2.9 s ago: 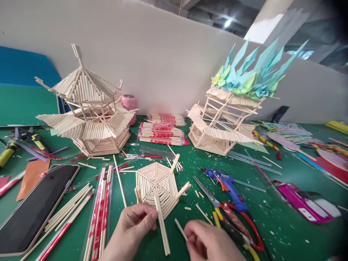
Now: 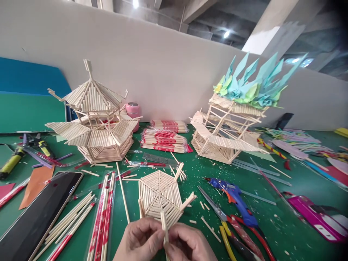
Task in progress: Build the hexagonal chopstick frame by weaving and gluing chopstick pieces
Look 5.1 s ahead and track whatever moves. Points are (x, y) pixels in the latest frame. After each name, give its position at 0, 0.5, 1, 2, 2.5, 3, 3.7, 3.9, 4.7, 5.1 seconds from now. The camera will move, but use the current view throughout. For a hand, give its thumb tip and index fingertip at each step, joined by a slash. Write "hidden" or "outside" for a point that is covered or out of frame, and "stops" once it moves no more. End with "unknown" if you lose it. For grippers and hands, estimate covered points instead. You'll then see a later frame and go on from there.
bundle of short wooden chopstick pieces: (165, 236) (163, 240) (166, 241) (165, 235) (170, 246) (169, 246) (169, 243) (166, 233) (169, 260) (179, 245)
left hand: (166, 230)/(167, 240) (171, 240)/(177, 246) (168, 237)/(173, 235) (169, 242)/(175, 232) (171, 247)/(178, 236) (174, 248)/(183, 235) (171, 244)/(183, 234) (168, 241)/(178, 234) (172, 232)/(174, 241) unknown

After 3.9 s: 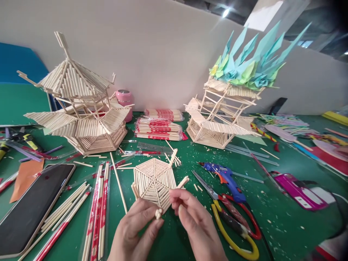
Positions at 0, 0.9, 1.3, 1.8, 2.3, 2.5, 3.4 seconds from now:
bundle of short wooden chopstick pieces: (159, 214) (162, 236) (171, 223) (167, 209) (168, 210) (171, 218) (158, 202)
left hand: (161, 220)/(170, 213) (164, 212)/(167, 220) unknown
right hand: (179, 207)/(169, 198) (164, 238)/(155, 233) (170, 226)/(168, 225) (169, 215)/(166, 214) (178, 208)/(171, 203) (182, 209)/(171, 207) (209, 193)/(199, 191)

